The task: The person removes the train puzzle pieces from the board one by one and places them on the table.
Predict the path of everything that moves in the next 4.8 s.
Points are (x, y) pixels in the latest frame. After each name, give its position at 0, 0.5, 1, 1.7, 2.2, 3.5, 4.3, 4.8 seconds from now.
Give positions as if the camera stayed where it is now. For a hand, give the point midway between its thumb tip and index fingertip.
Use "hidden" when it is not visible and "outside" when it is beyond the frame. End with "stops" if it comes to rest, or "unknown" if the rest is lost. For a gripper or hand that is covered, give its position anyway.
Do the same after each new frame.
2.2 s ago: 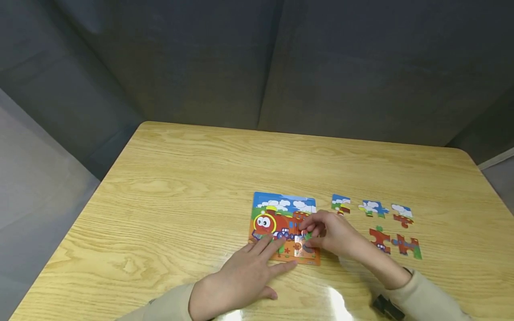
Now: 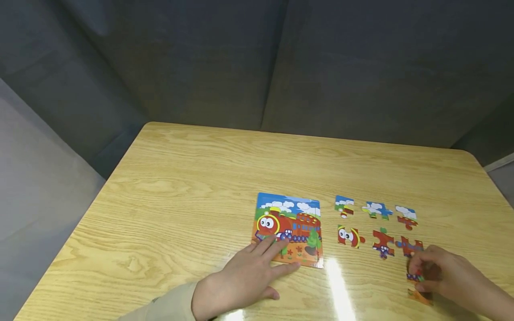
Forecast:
corner puzzle piece with bush and rock: (418, 286) (421, 283) (425, 277) stops
puzzle piece with tree, wheels and red leaves: (290, 249) (290, 249) (290, 249) (290, 249) (287, 246) (364, 265) (388, 281) (385, 283)
right hand: (416, 276) (384, 263) (320, 242) (299, 237) (298, 237) (373, 259) (394, 269) (372, 261)

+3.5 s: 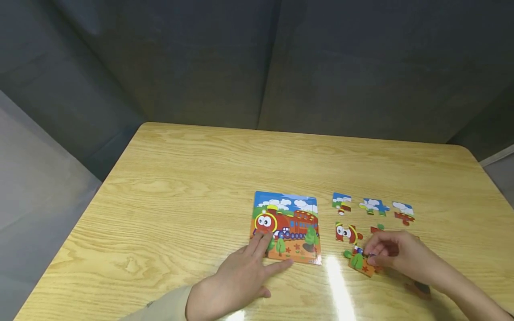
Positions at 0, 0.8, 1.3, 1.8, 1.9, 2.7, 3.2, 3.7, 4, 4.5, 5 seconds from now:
puzzle piece with tree, wheels and red leaves: (361, 262) (385, 278) stops
corner puzzle piece with tree and train bumper: hidden hidden hidden (264, 242) (264, 242) (264, 242) (264, 242) (265, 242) (272, 243) (330, 262) (345, 269)
left hand: (290, 276) (290, 276) (290, 276) (283, 274) (281, 275) (276, 276) stops
right hand: (371, 255) (391, 265) (370, 258) (312, 238) (302, 235) (284, 229) (281, 225) (277, 229) (286, 229) (341, 249) (355, 257)

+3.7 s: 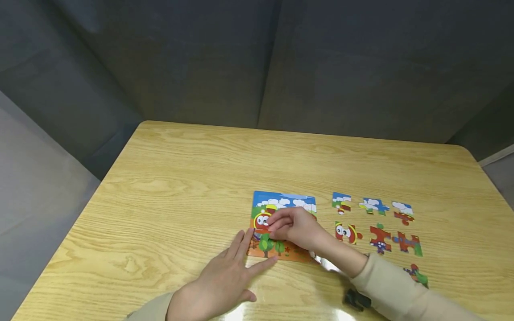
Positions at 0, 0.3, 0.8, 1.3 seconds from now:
corner puzzle piece with tree and train bumper: (264, 242) (271, 242) (329, 262) (344, 269)
right hand: (276, 229) (285, 229) (340, 249) (354, 256)

